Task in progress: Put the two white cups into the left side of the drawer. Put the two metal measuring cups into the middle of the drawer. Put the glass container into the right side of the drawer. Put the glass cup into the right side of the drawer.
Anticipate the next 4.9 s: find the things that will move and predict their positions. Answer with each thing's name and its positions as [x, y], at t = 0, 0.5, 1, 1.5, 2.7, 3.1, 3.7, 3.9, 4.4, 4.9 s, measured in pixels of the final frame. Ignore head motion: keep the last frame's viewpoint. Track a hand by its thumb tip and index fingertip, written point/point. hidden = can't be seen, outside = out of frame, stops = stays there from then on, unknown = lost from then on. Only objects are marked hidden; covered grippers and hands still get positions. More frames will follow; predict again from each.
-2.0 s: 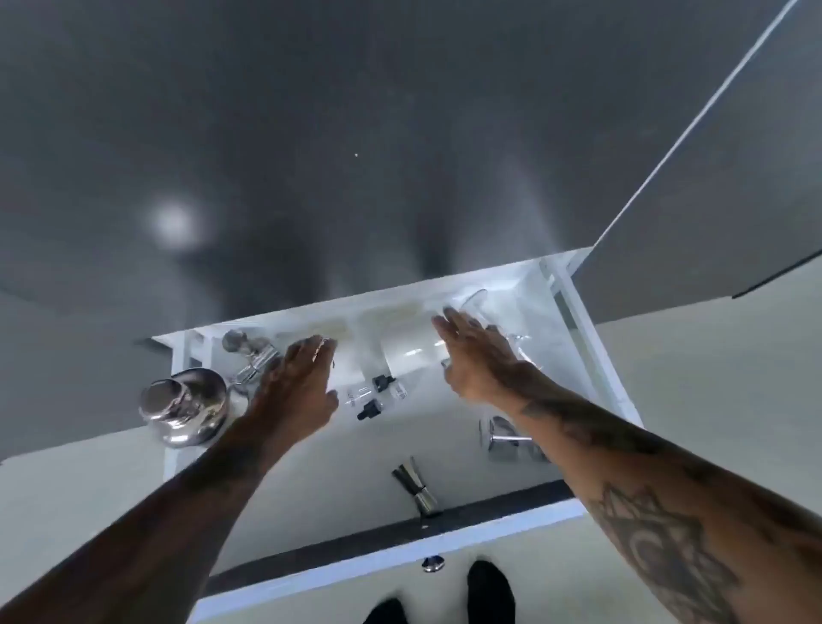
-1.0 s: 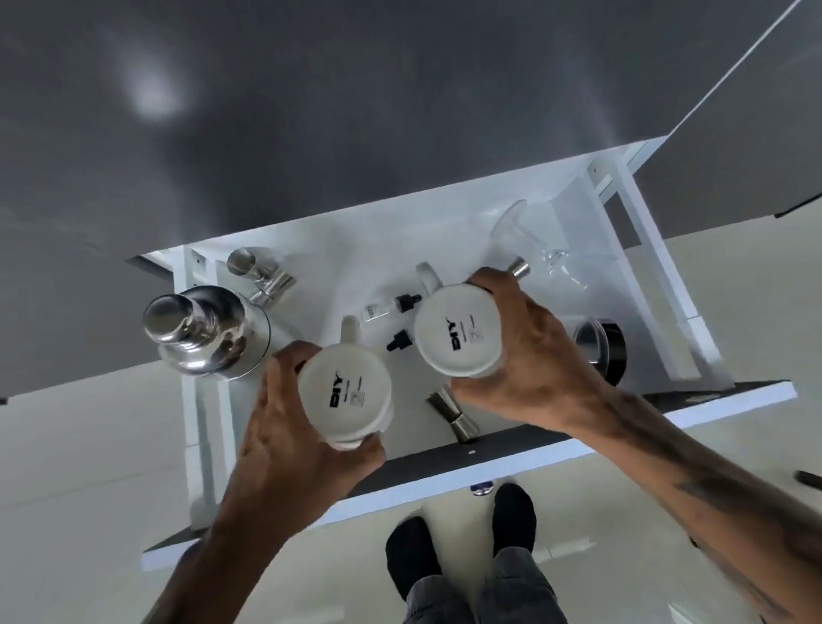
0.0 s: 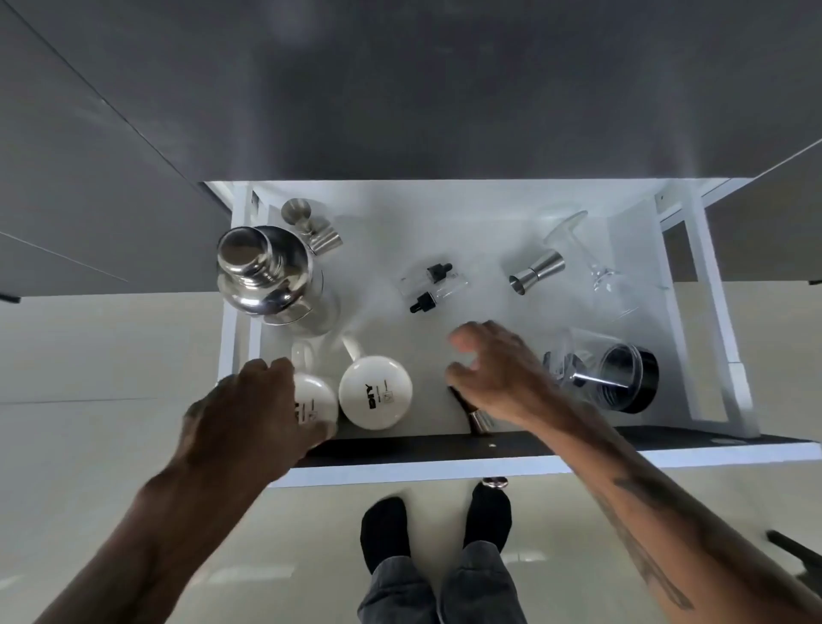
white ceramic mug: [375, 390] [402, 395] [378, 396] stops
steel jigger: [473, 412] [450, 384] [455, 408] stops
steel jigger: [537, 272] [537, 272] [524, 268] [500, 332] [487, 405] stops
glass jar with black lid: [605, 373] [605, 373] [605, 373] [605, 373] [592, 369] [609, 379] [653, 391] stops
clear stemmed cocktail glass: [592, 264] [592, 264] [592, 264] [592, 264] [592, 264] [592, 264] [592, 264] [592, 264] [607, 275] [564, 308]
left hand: [342, 425]/[295, 375] [386, 465]/[389, 398] [419, 430]/[438, 376] [427, 435]/[438, 404] [601, 413]/[594, 329] [618, 409]/[579, 325] [619, 368]/[593, 348] [610, 322]/[596, 303] [616, 299]/[610, 282] [531, 271]/[533, 296]
right hand: [443, 369]/[447, 326] [451, 414]/[446, 370] [547, 278]/[525, 251] [499, 343]/[491, 318] [622, 394]/[600, 359] [624, 394]/[598, 343] [698, 306]/[668, 276] [662, 280]/[628, 261] [654, 290]/[624, 265] [620, 271]/[594, 279]

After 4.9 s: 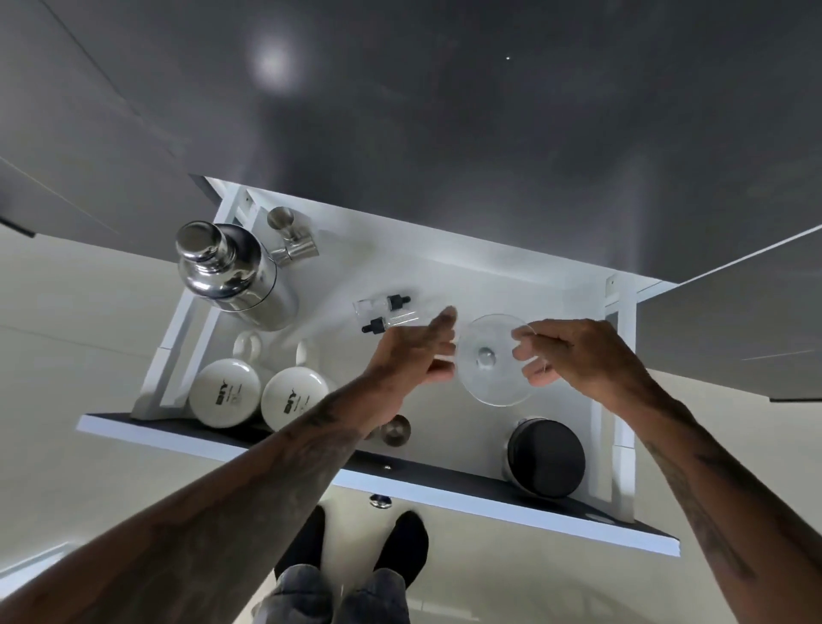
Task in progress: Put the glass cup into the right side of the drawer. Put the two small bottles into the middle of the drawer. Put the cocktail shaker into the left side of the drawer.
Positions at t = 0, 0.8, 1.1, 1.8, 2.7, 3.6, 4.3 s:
steel jigger: [295, 251] [295, 251] [295, 251] [295, 251] [295, 251] [295, 251] [318, 259]
clear stemmed cocktail glass: [492, 359] [518, 362] [506, 390] [472, 437] stops
small dropper bottle with black cap: [384, 304] [384, 304] [384, 304] [384, 304] [456, 328] [485, 386] [485, 386]
small dropper bottle with black cap: [389, 322] [389, 322] [389, 322] [389, 322] [520, 366] [519, 395] [519, 395]
left hand: [456, 317]/[458, 340] [525, 346]/[541, 316] [477, 401]/[498, 376] [422, 407]/[432, 400] [456, 352]/[459, 333] [385, 330]/[394, 311] [209, 439]/[224, 417]
right hand: [535, 336]/[515, 338] [611, 309]/[558, 309] [545, 382]/[523, 379] [503, 438]/[503, 429] [496, 352]/[499, 352] [519, 345]/[514, 320] [318, 272]/[323, 254]

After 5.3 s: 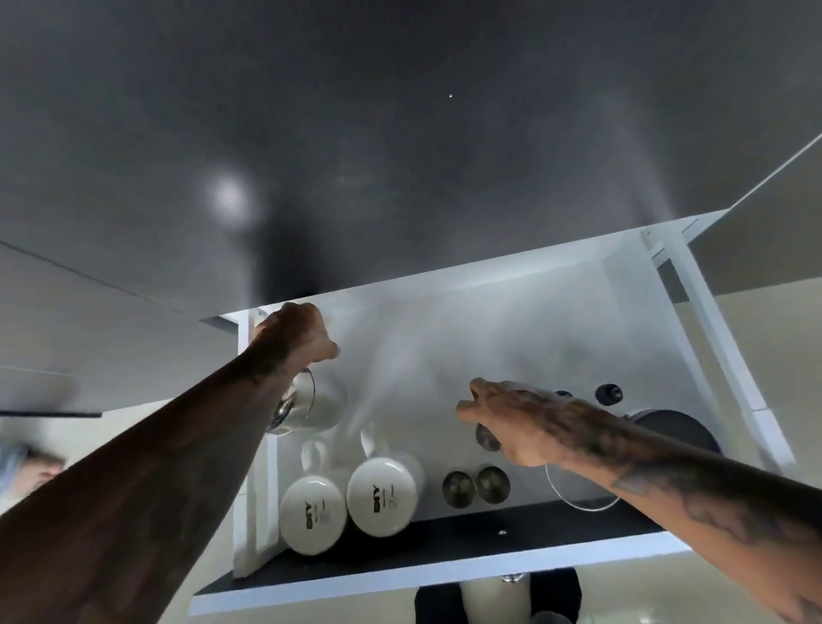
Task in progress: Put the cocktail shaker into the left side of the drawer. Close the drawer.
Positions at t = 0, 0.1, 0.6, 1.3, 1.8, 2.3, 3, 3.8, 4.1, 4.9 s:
steel jigger: hidden hidden hidden [432, 362] [447, 455] [444, 455] stops
steel cocktail shaker: [301, 400] [301, 400] [301, 400] [301, 400] [301, 400] [249, 390] [368, 388] [354, 400] [346, 399] [346, 399]
white drawer with dark front: [482, 418] [482, 418] [482, 418] [482, 418] [482, 418] [482, 418] [482, 418] [482, 418] [482, 418] [456, 351]

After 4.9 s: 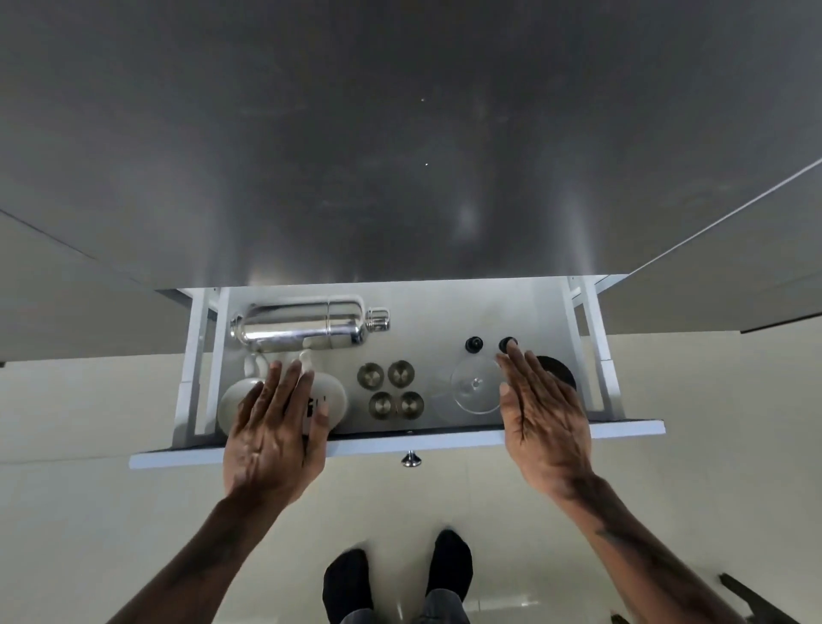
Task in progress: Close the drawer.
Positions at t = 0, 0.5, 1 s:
white drawer with dark front: [401, 354] [395, 315] [395, 285]
left hand: [321, 404]/[306, 374] [290, 341]/[292, 371] [293, 300]/[288, 319]
right hand: [511, 384]/[504, 354] [533, 339]/[542, 340] [487, 301]/[498, 296]

